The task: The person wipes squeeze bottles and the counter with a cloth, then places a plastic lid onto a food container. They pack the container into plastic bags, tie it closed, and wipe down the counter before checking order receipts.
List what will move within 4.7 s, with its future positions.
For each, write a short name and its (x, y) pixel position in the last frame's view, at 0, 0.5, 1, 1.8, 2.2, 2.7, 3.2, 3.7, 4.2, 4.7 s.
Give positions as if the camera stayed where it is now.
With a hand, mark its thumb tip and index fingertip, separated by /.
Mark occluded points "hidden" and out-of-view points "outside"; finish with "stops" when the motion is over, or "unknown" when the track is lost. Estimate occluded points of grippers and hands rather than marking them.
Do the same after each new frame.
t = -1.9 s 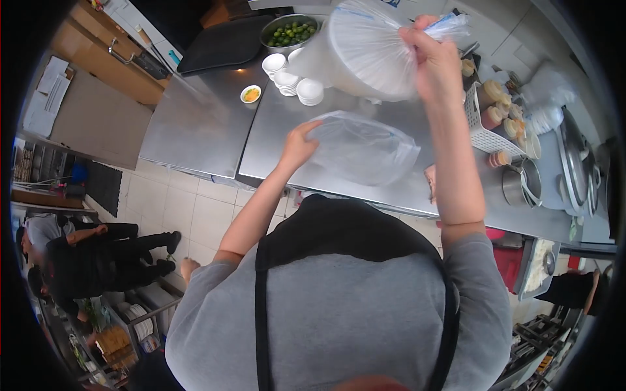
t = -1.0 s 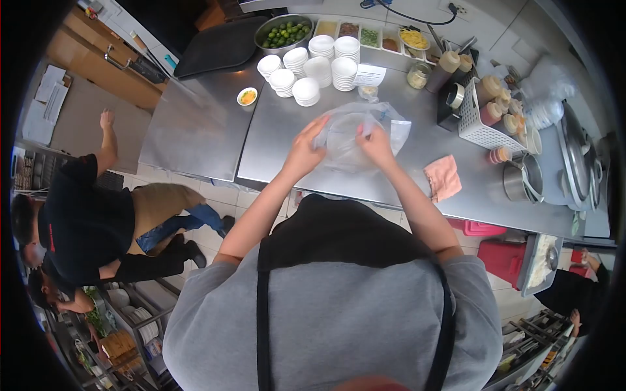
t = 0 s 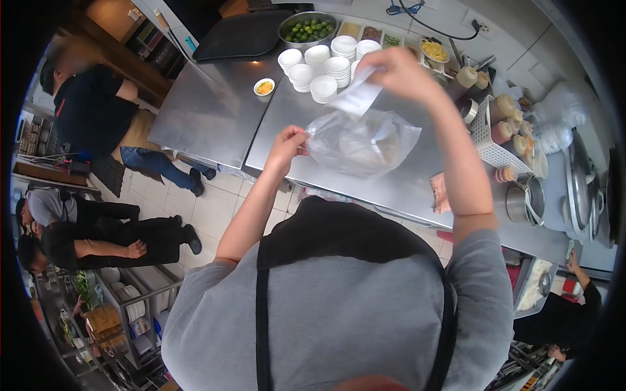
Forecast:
translucent plastic carrier bag: (362, 143) (367, 141) (368, 142) (358, 151) (270, 123) (235, 30) stops
paper receipt with small condiment packet: (356, 96) (346, 124) (338, 148) hidden hidden hidden hidden hidden hidden hidden
pink cleaning cloth: (440, 193) (440, 193) (440, 193) (440, 193) (440, 193) (444, 180) (260, 126) (214, 98) (193, 99) (174, 127)
left hand: (307, 132)/(307, 133) (309, 129)/(304, 129) (313, 143)/(308, 124) (353, 133)/(347, 103) (247, 58)/(244, 41) (221, 4)/(222, 0) (196, 64)/(194, 62) (188, 196)/(190, 198) (208, 219)/(209, 221) (225, 265)/(225, 269)
right hand: (371, 76)/(360, 68) (336, 143)/(329, 133) (418, 138)/(423, 113) (394, 143)/(389, 120) (443, 151)/(449, 146) (442, 174)/(457, 173) (266, 139)/(265, 124) (218, 109)/(210, 98) (195, 109)/(190, 102) (178, 138)/(170, 133)

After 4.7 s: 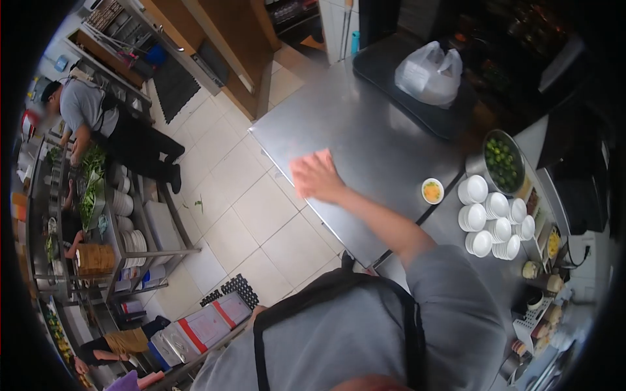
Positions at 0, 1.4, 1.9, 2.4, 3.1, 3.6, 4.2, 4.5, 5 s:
pink cleaning cloth: (312, 172) (491, 331) (490, 361) (458, 330) (494, 340) (487, 366) (497, 344) stops
left hand: (271, 301)/(269, 303) (521, 278)/(525, 270) unknown
right hand: (308, 184)/(300, 171) (485, 328)/(498, 324) (495, 354)/(499, 361) (451, 339)/(465, 330) (496, 342)/(506, 342) (493, 374)/(494, 365) (497, 351)/(506, 348) (497, 354)/(502, 349) (524, 364)/(525, 364)

